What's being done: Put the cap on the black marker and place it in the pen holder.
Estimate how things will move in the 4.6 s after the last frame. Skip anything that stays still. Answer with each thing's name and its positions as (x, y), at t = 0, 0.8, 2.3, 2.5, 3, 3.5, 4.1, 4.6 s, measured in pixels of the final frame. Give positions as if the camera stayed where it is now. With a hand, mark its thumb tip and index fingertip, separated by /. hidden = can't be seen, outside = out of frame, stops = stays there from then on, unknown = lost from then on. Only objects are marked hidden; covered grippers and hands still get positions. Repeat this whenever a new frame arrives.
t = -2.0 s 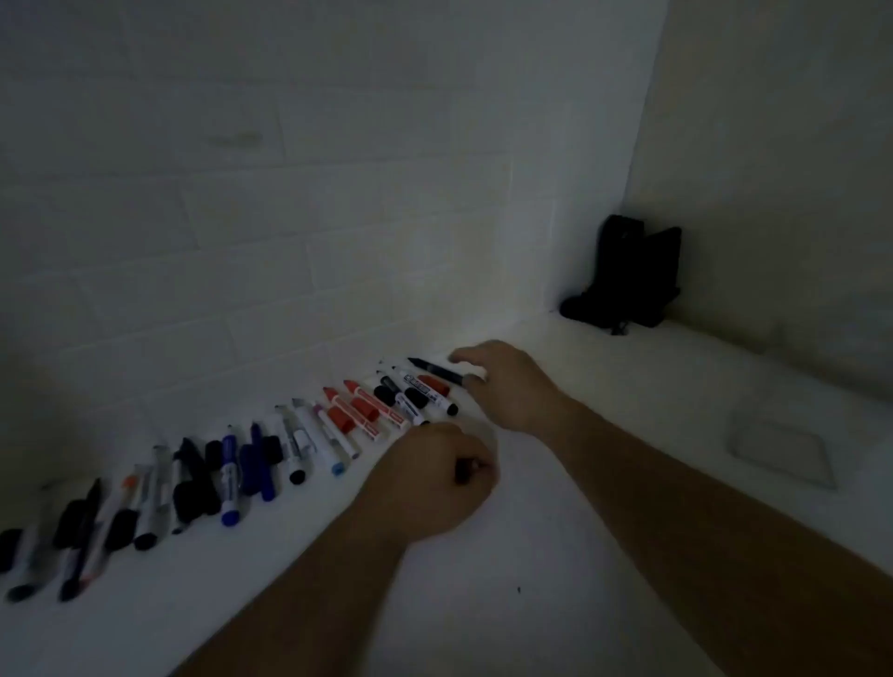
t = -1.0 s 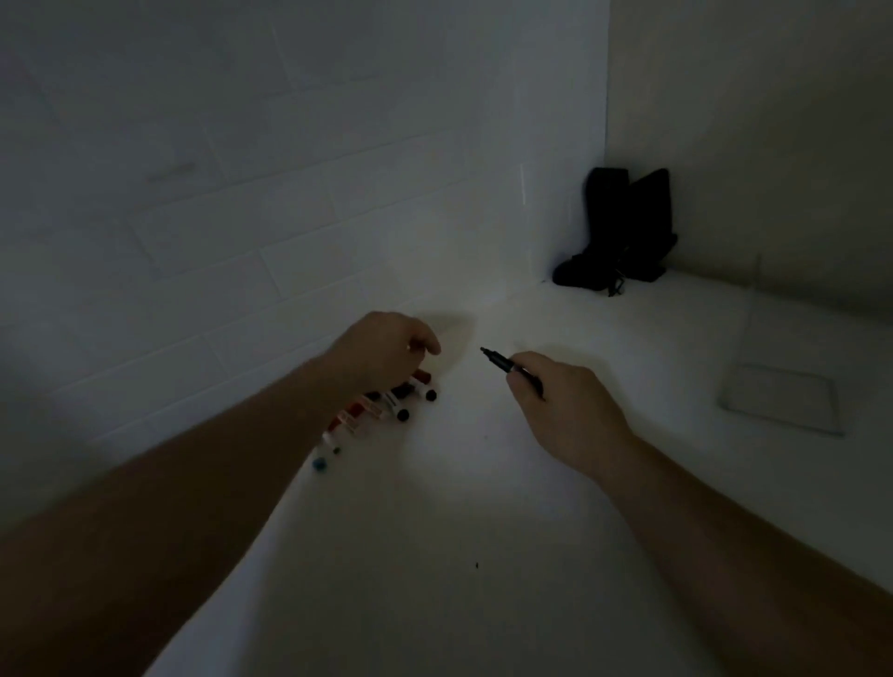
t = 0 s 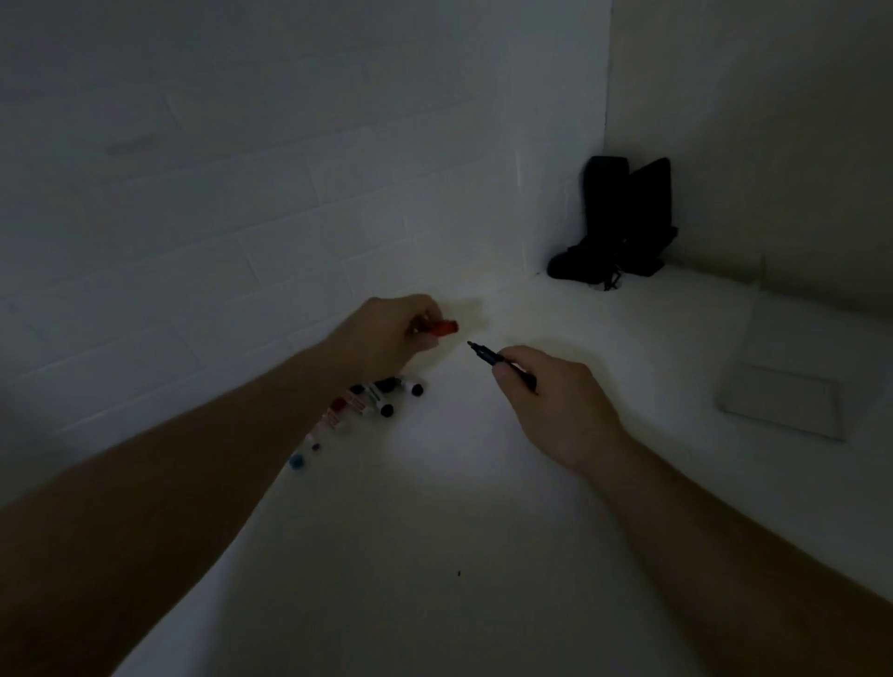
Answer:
slim black marker: (505, 366) (484, 402) (549, 401) (606, 378) (777, 310) (740, 342) (546, 370) (562, 361)
slim dark red cap: (441, 328) (416, 412) (504, 409) (706, 242) (813, 255) (755, 280) (545, 321) (574, 326)
clear acrylic pen holder: (806, 335) (806, 335) (806, 335) (806, 335) (806, 335) (824, 305) (582, 282) (583, 274)
left hand: (433, 339)/(435, 328) (413, 423)/(412, 399) (452, 457)/(472, 404) (460, 473)/(484, 432) (446, 479)/(475, 461) (445, 474)/(472, 456) (447, 462)/(472, 453) (352, 406)/(374, 392)
right hand: (501, 362)/(496, 369) (463, 409)/(479, 415) (528, 421)/(527, 397) (697, 265)/(710, 242) (813, 261)/(814, 225) (742, 316)/(759, 235) (529, 316)/(535, 295) (419, 410)/(408, 380)

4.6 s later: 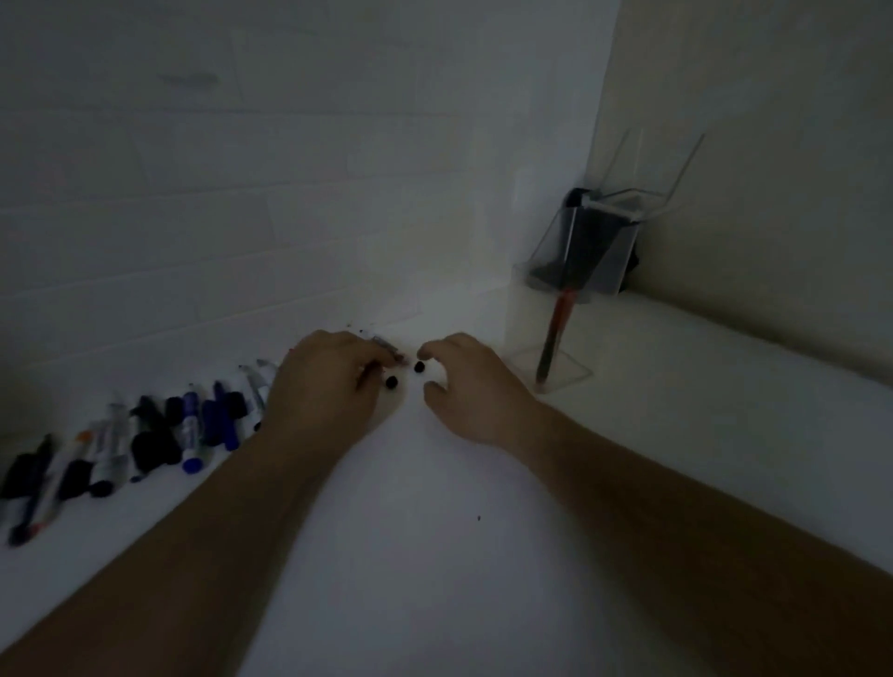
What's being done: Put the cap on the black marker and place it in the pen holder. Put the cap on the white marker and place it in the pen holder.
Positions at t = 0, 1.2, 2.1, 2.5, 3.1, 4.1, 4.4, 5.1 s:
white marker with black tip: (393, 352) (478, 357) (461, 371) (461, 385) (462, 395) (560, 258) (543, 333) (541, 329)
black marker cap: hidden hidden (384, 367) (408, 380) (412, 391) (563, 204) (548, 286) (546, 288)
left hand: (370, 370)/(391, 359) (395, 359)/(414, 338) (391, 376)/(397, 354) (409, 388)/(421, 362) (414, 399)/(421, 389) (436, 395)/(441, 406) (438, 399)/(442, 409) (321, 360)/(351, 339)
right hand: (432, 380)/(420, 353) (475, 366)/(477, 371) (458, 378)/(452, 366) (445, 385)/(445, 381) (438, 391)/(445, 388) (550, 226)/(563, 181) (555, 278)/(564, 278) (417, 378)/(405, 339)

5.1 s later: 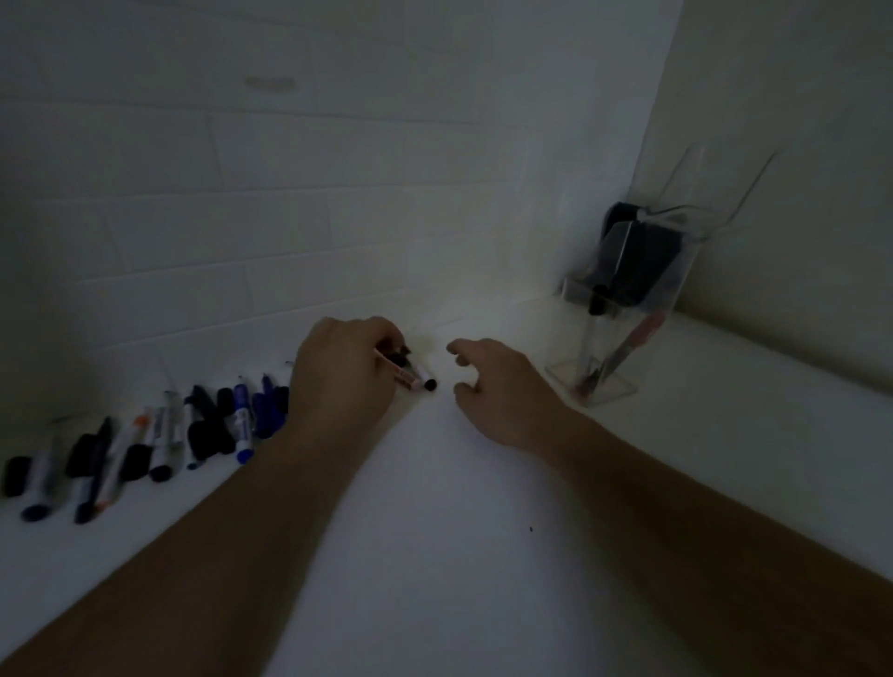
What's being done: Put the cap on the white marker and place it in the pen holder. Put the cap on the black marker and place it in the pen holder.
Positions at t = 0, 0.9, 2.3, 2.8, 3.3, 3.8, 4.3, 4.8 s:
black-and-white marker: (416, 370) (493, 333) (467, 373) (472, 372) (478, 385) (493, 376) (552, 361) (604, 348)
black marker cap: (396, 359) (400, 358) (410, 369) (423, 372) (432, 388) (463, 372) (622, 227) (615, 296)
left hand: (374, 360)/(404, 341) (400, 349)/(407, 340) (420, 377)/(425, 364) (416, 374)/(432, 366) (415, 390)/(434, 380) (434, 379)/(436, 377) (462, 415)/(474, 412) (463, 426)/(476, 422)
right hand: (463, 383)/(451, 344) (497, 367)/(491, 332) (459, 375)/(458, 368) (465, 372)/(474, 378) (463, 384)/(467, 384) (486, 364)/(477, 384) (615, 244)/(617, 218) (653, 300)/(618, 283)

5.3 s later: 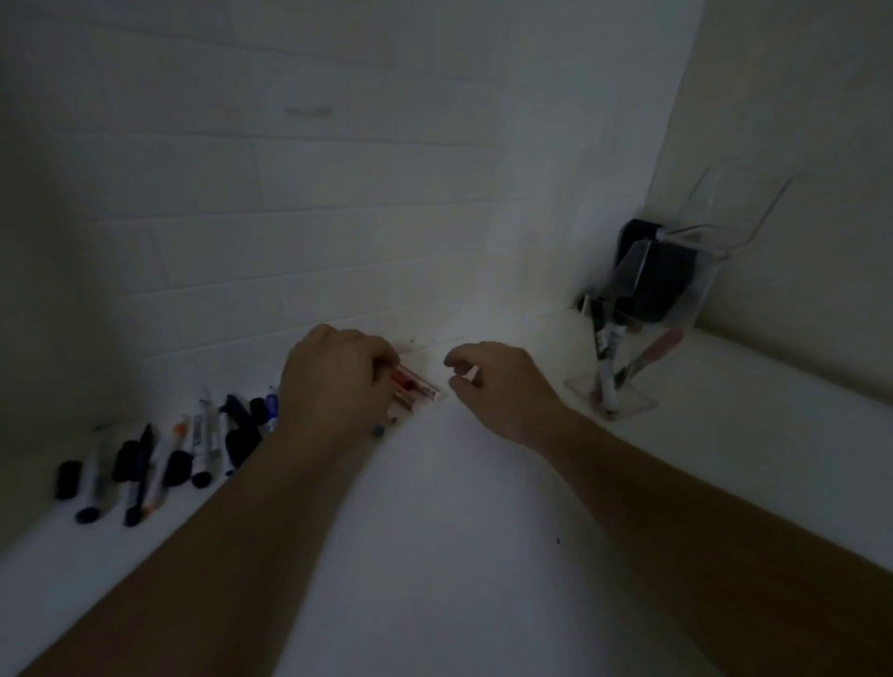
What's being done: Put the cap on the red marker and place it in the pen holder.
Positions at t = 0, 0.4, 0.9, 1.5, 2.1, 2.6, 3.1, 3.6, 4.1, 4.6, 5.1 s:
red marker with white barrel: (417, 380) (445, 371) (508, 361) (511, 351) (496, 375) (488, 387) (484, 392) (487, 388) (531, 320) (632, 331) (613, 366)
red marker cap: (403, 380) (403, 380) (413, 384) (423, 356) (415, 371) (438, 387) (432, 389) (449, 383) (507, 286) (643, 275) (614, 318)
left hand: (381, 364)/(395, 358) (374, 367)/(391, 364) (405, 367)/(404, 348) (436, 365)/(436, 353) (413, 380)/(426, 361) (438, 398)/(443, 374) (432, 392)/(440, 384) (449, 385)/(456, 375) (464, 389)/(479, 353) (488, 416)/(508, 398) (478, 426)/(497, 416)
right hand: (454, 377)/(447, 360) (449, 376)/(458, 374) (498, 372)/(496, 368) (507, 359)/(499, 356) (481, 369)/(491, 387) (469, 386)/(480, 398) (469, 387)/(468, 394) (470, 386)/(460, 363) (514, 311)/(510, 311) (634, 294)/(652, 254) (630, 306)/(628, 282)

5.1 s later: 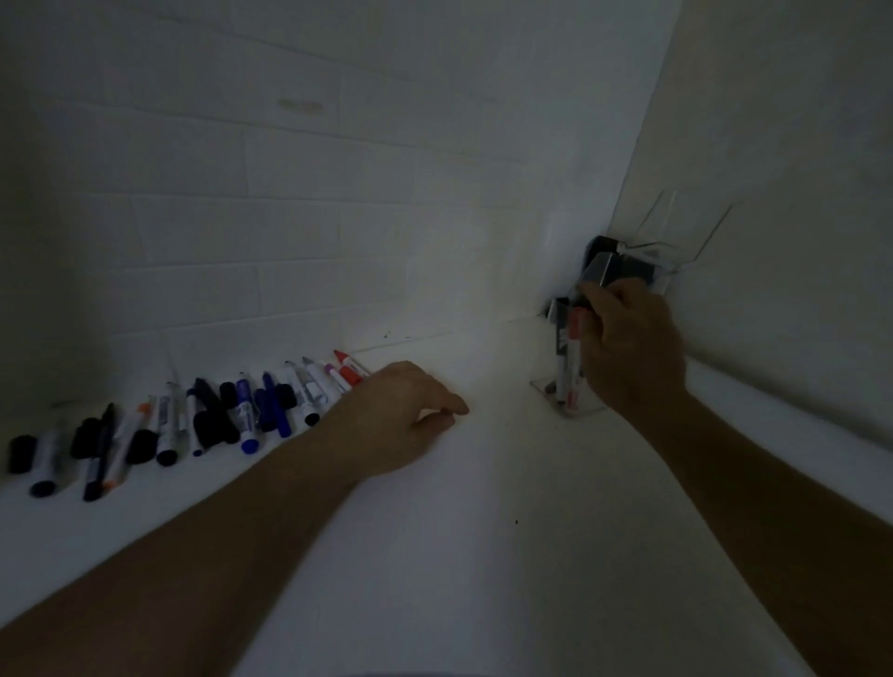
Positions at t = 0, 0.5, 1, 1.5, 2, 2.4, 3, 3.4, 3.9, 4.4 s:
red marker with white barrel: (353, 366) (367, 374) (426, 364) (454, 369) (457, 362) (449, 373) (448, 382) (449, 390) (506, 329) (592, 343)
red marker cap: (350, 375) (350, 375) (350, 375) (365, 364) (381, 352) (396, 362) (414, 379) (417, 387) (487, 302) (599, 281)
left hand: (446, 414)/(464, 406) (279, 353)/(330, 324) (329, 360)/(355, 348) (371, 371)/(376, 359) (385, 357)/(395, 344) (392, 364)/(408, 351) (406, 378)/(417, 373) (412, 385)/(414, 390) (427, 371)/(430, 336) (465, 440)/(480, 436)
right hand: (590, 309)/(589, 288) (375, 383)/(366, 383) (433, 372)/(438, 359) (463, 373)/(465, 375) (470, 374)/(463, 367) (446, 369)/(439, 357) (437, 380)/(436, 377) (431, 386)/(430, 391) (492, 320)/(490, 312) (592, 298)/(607, 255)

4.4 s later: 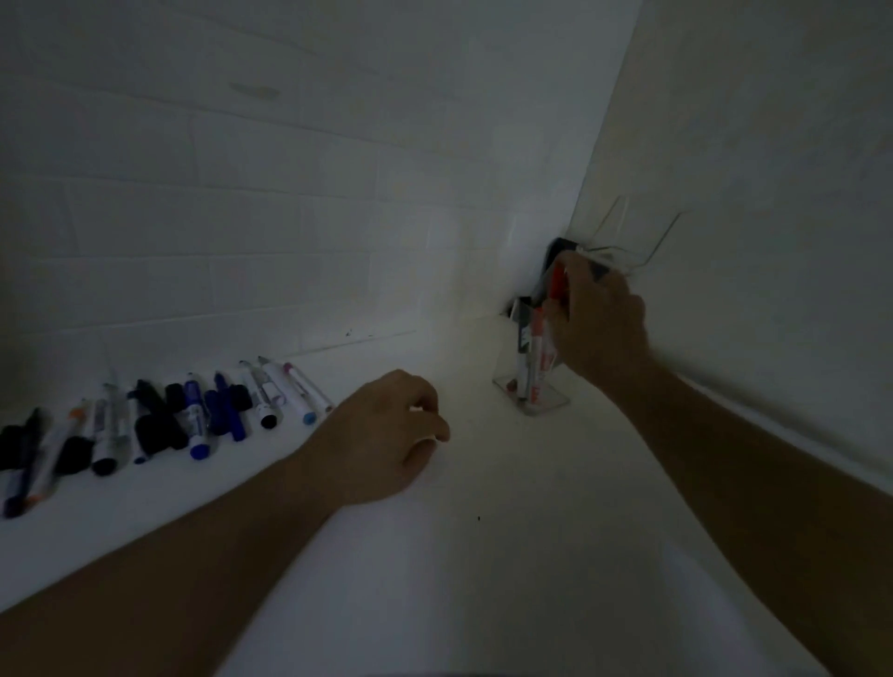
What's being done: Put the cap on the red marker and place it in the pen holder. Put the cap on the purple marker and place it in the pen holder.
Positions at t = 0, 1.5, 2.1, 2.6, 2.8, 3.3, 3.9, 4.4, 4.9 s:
red marker with white barrel: (551, 342) (539, 358) stops
red marker cap: (558, 282) (541, 315) stops
thin white and purple marker: (308, 387) (329, 381) (381, 355) (389, 342) (376, 353) (378, 352) (373, 358) (378, 365) (499, 281)
small white cap: hidden hidden hidden hidden (323, 347) (322, 347) (335, 358) (345, 361) (493, 248)
left hand: (429, 439)/(443, 434) (252, 355)/(289, 337) (321, 386)/(281, 376) (325, 362)/(322, 348) (329, 350)/(328, 343) (320, 347)/(319, 349) (339, 358)/(340, 356) (350, 357)/(353, 355) (425, 391)/(434, 363)
right hand: (551, 298)/(565, 257) (326, 391)/(353, 393) (401, 383)/(392, 367) (405, 355)/(398, 362) (385, 352)/(377, 357) (385, 355)/(378, 354) (370, 353)/(363, 346) (375, 361)/(368, 349) (484, 276)/(486, 274)

